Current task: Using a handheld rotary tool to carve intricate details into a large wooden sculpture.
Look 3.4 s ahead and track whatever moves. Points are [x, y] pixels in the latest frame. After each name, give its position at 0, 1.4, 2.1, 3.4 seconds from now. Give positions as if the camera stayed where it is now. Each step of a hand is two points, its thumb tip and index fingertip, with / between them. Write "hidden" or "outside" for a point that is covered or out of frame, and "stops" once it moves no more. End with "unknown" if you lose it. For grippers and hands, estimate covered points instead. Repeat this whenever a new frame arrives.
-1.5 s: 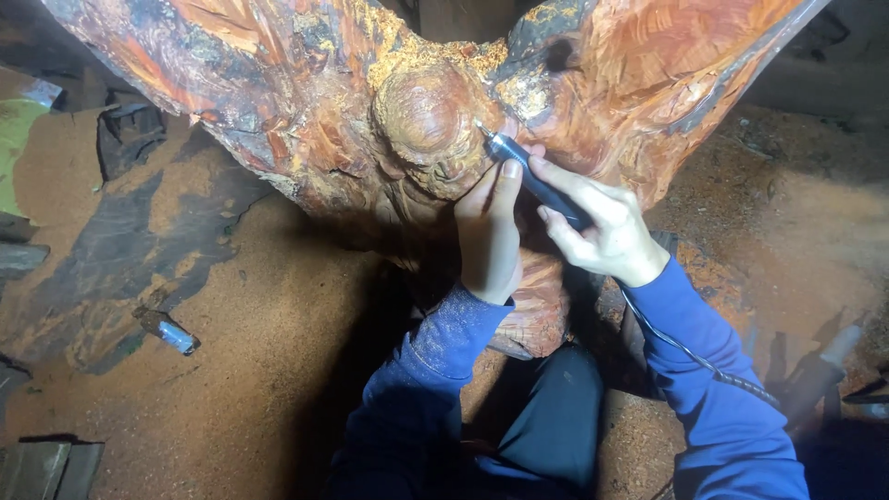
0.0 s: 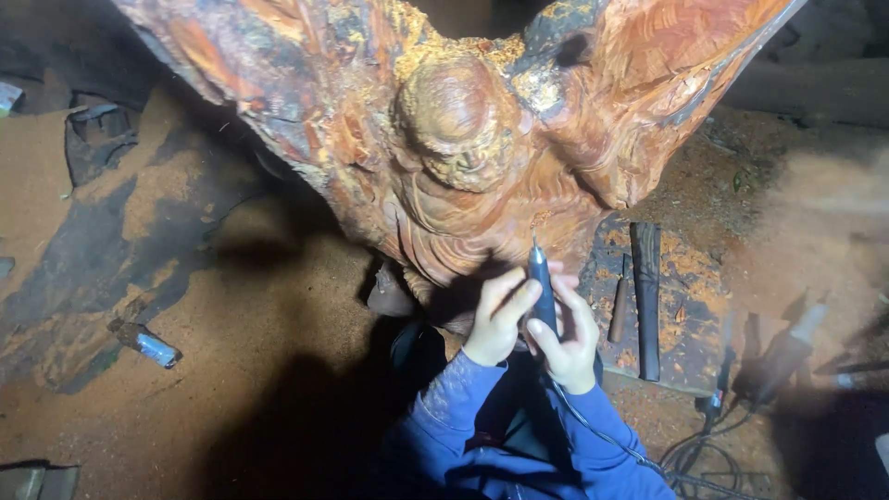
dark blue corded rotary carving tool: [543, 297] [519, 299] [446, 260] [452, 260]
left hand: [570, 273]/[566, 272] [510, 263]/[528, 266] [456, 213]/[456, 236] [464, 221]/[461, 235]
right hand: [537, 320]/[559, 280] [511, 339]/[524, 276] [425, 287]/[469, 228] [436, 291]/[475, 226]

